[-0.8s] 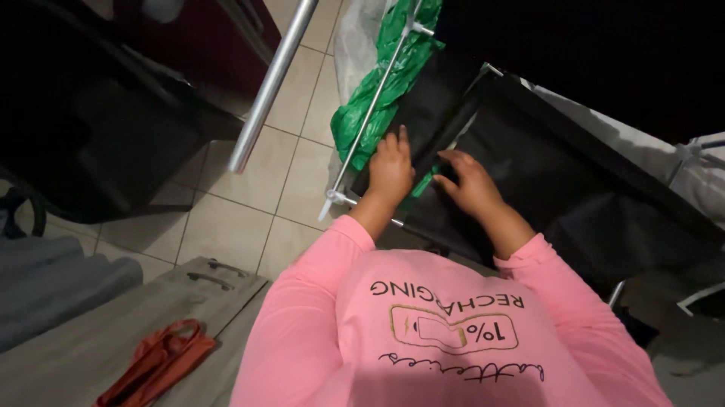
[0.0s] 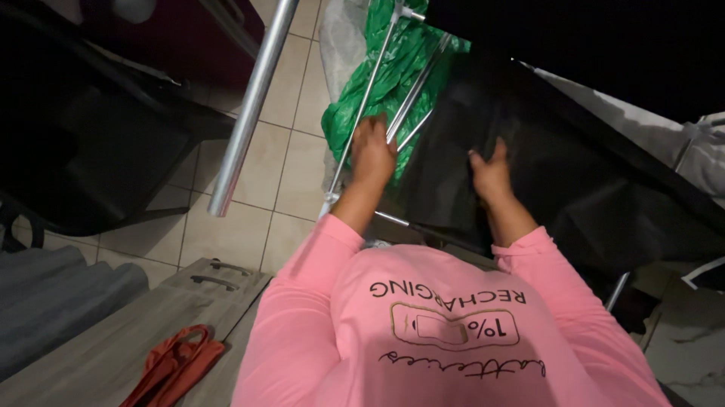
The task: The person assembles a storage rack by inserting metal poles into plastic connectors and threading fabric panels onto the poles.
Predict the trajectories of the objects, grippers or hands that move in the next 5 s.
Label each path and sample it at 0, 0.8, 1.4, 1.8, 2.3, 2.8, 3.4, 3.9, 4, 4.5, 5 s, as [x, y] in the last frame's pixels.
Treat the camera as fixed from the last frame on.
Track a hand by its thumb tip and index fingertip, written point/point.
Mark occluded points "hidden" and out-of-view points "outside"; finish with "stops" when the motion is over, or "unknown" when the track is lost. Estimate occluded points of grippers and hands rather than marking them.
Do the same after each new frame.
black fabric panel: [459, 141] [476, 145] [488, 144] [487, 142] [485, 144] [483, 149] [487, 150] [485, 146] [489, 145] [484, 143] [491, 147]
pair of long metal poles: [410, 97] [410, 97] [410, 97] [410, 97] [410, 97] [410, 97] [405, 118] [423, 133] [423, 131] [391, 146] [398, 142]
single metal pole: [416, 129] [416, 129] [422, 124] [418, 115] [431, 132] [435, 144] [429, 158] stops
left hand: [392, 142]/[387, 120] [366, 146]/[364, 135] [404, 142]/[400, 133] [396, 137]/[392, 133] [411, 158]/[407, 147] [413, 158]/[410, 137] [383, 144]/[385, 130] [413, 176]/[412, 157] [412, 174]/[413, 161] [378, 174]/[381, 188] [355, 188]/[361, 208]
right hand: [472, 151]/[494, 134] [501, 152]/[519, 140] [510, 157]/[528, 143] [507, 155]/[525, 142] [502, 155]/[520, 141] [502, 166]/[523, 150] [509, 169]/[519, 158] [510, 165]/[523, 154] [510, 165]/[521, 155] [507, 162]/[522, 151] [512, 167]/[521, 158]

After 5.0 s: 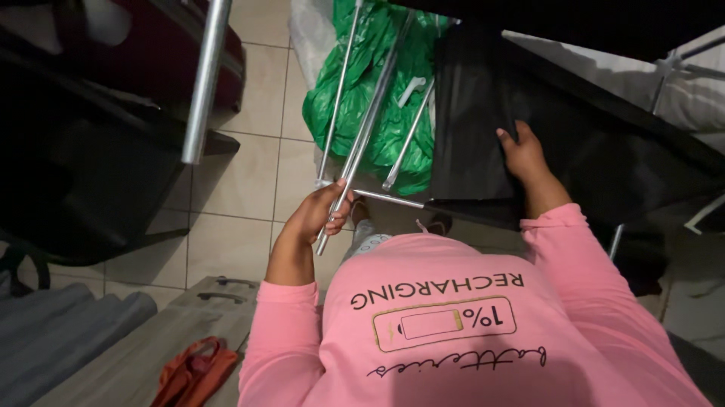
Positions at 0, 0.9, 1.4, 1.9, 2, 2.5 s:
black fabric panel: [476, 115] [429, 117] [413, 126] [400, 112] [396, 112] [387, 117]
pair of long metal poles: [368, 124] [364, 99] [352, 108] [341, 113] stops
left hand: [340, 181]/[350, 200] [348, 141]/[342, 121] [347, 148]/[331, 123] [404, 142]/[377, 128] [408, 142]/[376, 122] [374, 124]/[379, 129]
right hand: [500, 132]/[509, 121] [440, 156]/[444, 147] [424, 167]/[438, 147] [399, 179]/[398, 153] [389, 189]/[392, 162] [411, 174]/[410, 146]

